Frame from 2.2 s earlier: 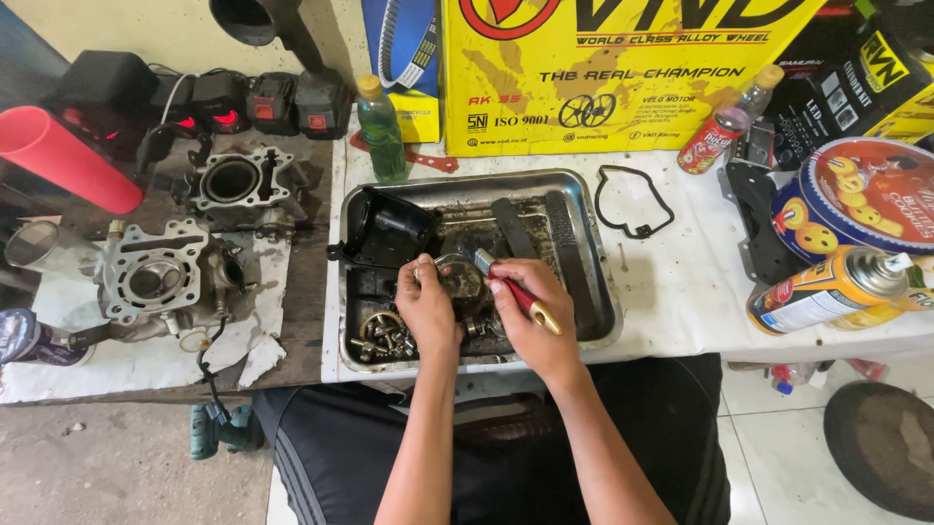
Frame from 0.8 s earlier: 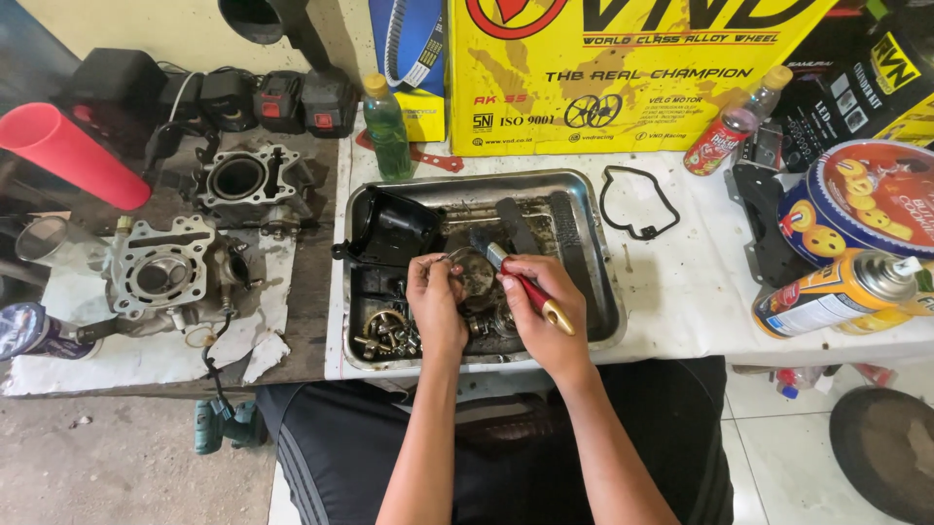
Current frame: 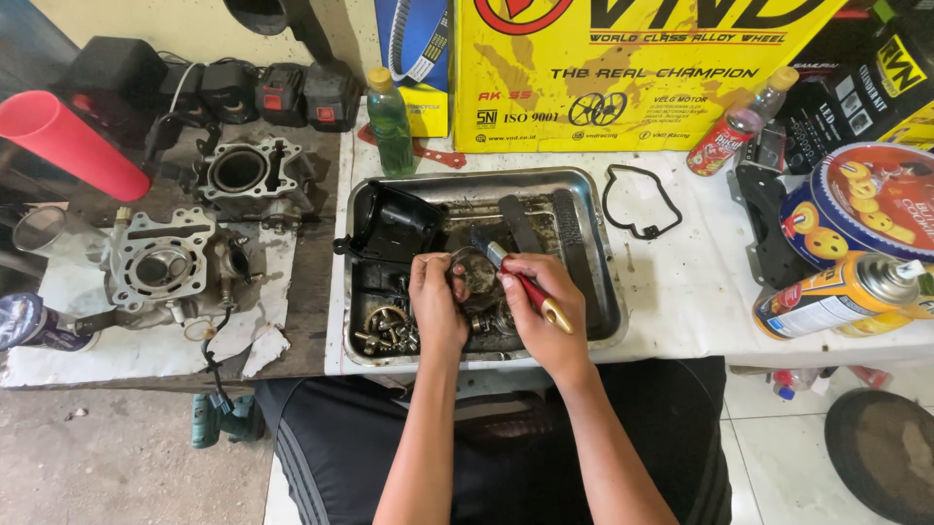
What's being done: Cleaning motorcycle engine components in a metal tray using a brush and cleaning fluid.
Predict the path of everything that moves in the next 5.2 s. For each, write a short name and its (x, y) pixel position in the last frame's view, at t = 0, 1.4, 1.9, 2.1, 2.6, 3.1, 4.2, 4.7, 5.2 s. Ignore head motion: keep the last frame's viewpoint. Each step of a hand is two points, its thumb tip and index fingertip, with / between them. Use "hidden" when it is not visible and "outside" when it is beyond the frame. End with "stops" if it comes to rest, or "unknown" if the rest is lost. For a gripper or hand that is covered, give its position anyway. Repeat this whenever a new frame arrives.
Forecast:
left hand: (444, 255)/(444, 256) (454, 259)/(448, 258) (439, 248)/(441, 263) (428, 243)/(444, 256) (450, 258)/(446, 257) (450, 258)/(443, 264) (445, 255)/(448, 259) (441, 252)/(446, 260) (426, 246)/(441, 260)

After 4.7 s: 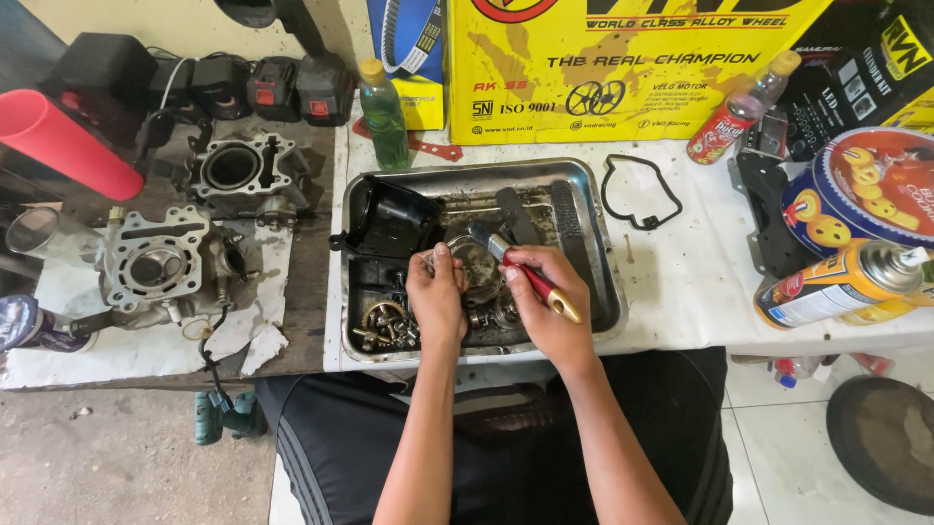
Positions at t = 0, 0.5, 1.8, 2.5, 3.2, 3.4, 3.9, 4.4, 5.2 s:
red-handled paintbrush with gold tip: (527, 273) (532, 267) (541, 267) (549, 268) (553, 267) (546, 262) (540, 265) (541, 268) (549, 268)
left hand: (438, 246)/(443, 254) (422, 240)/(437, 254) (459, 247)/(456, 252) (499, 262)/(492, 261) (491, 270)/(488, 259) (473, 269)/(478, 250) (476, 275)/(470, 251) (481, 277)/(468, 248) (475, 267)/(461, 245)
right hand: (511, 267)/(510, 260) (520, 264)/(519, 256) (528, 261)/(528, 251) (539, 265)/(541, 255) (539, 272)/(541, 259) (534, 270)/(537, 254) (527, 274)/(528, 257) (530, 276)/(528, 262) (539, 277)/(539, 262)

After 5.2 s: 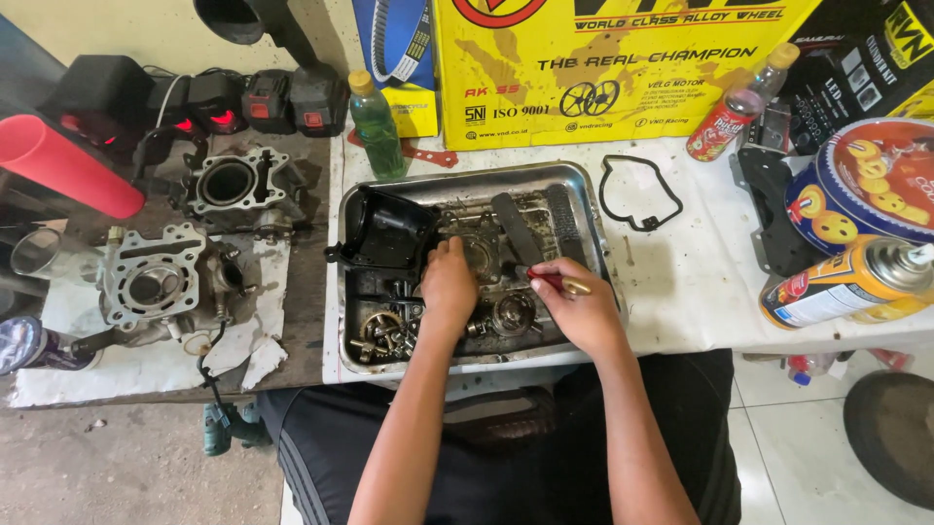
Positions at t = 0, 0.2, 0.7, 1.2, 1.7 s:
red-handled paintbrush with gold tip: (543, 277) (545, 273) (536, 303) (542, 314) (542, 307)
left hand: (471, 275)/(457, 253) (463, 279)/(456, 257) (478, 278)/(456, 256) (479, 268)/(456, 255) (497, 261)/(467, 243)
right hand: (534, 287)/(533, 271) (533, 283)/(533, 267) (546, 337)/(540, 306) (559, 354)/(559, 340) (547, 292)/(549, 277)

